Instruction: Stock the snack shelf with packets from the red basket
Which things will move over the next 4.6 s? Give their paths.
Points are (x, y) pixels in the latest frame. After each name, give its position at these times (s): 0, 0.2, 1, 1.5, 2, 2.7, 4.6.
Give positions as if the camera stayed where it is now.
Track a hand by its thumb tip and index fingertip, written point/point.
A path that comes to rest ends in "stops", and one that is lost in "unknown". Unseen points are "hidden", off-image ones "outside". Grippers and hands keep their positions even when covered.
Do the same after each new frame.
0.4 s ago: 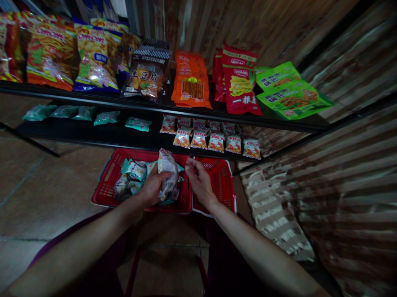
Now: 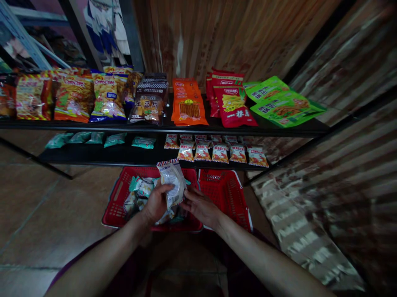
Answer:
left hand: (174, 186)/(175, 178) (174, 183)/(174, 173) (158, 172)/(159, 172) (160, 172)/(159, 172) (156, 171)/(156, 173) (158, 175)/(157, 175) unknown

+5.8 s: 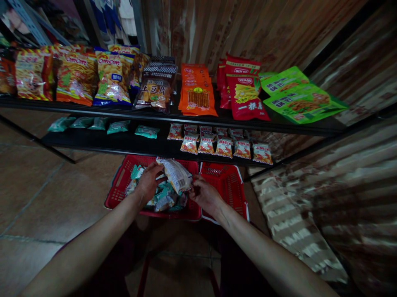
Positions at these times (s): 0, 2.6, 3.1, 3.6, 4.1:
white and orange snack packet: (176, 175) (175, 189) (174, 189) (178, 182) (165, 174)
left hand: (165, 167)/(162, 165) (168, 169)/(165, 174) (168, 170)/(165, 174) (181, 184)/(176, 178) (167, 175)/(163, 174)
right hand: (192, 185)/(194, 178) (183, 184)/(180, 181) (180, 185)/(177, 181) (183, 178)/(183, 177) (173, 179)/(176, 176)

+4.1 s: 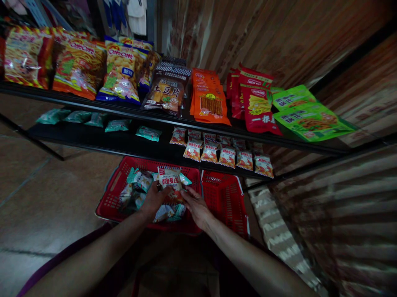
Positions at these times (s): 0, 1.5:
right hand: (181, 190)/(181, 186) (181, 160)/(182, 155)

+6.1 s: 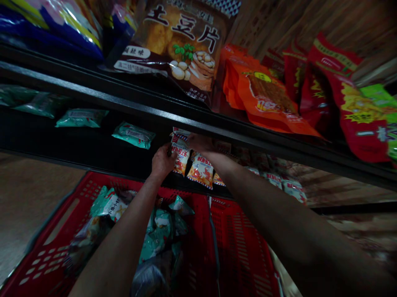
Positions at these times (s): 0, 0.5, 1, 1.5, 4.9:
left hand: (175, 152)/(172, 145) (175, 152)/(170, 145) (174, 158)/(170, 155) (173, 160)/(169, 159) (176, 153)/(171, 146)

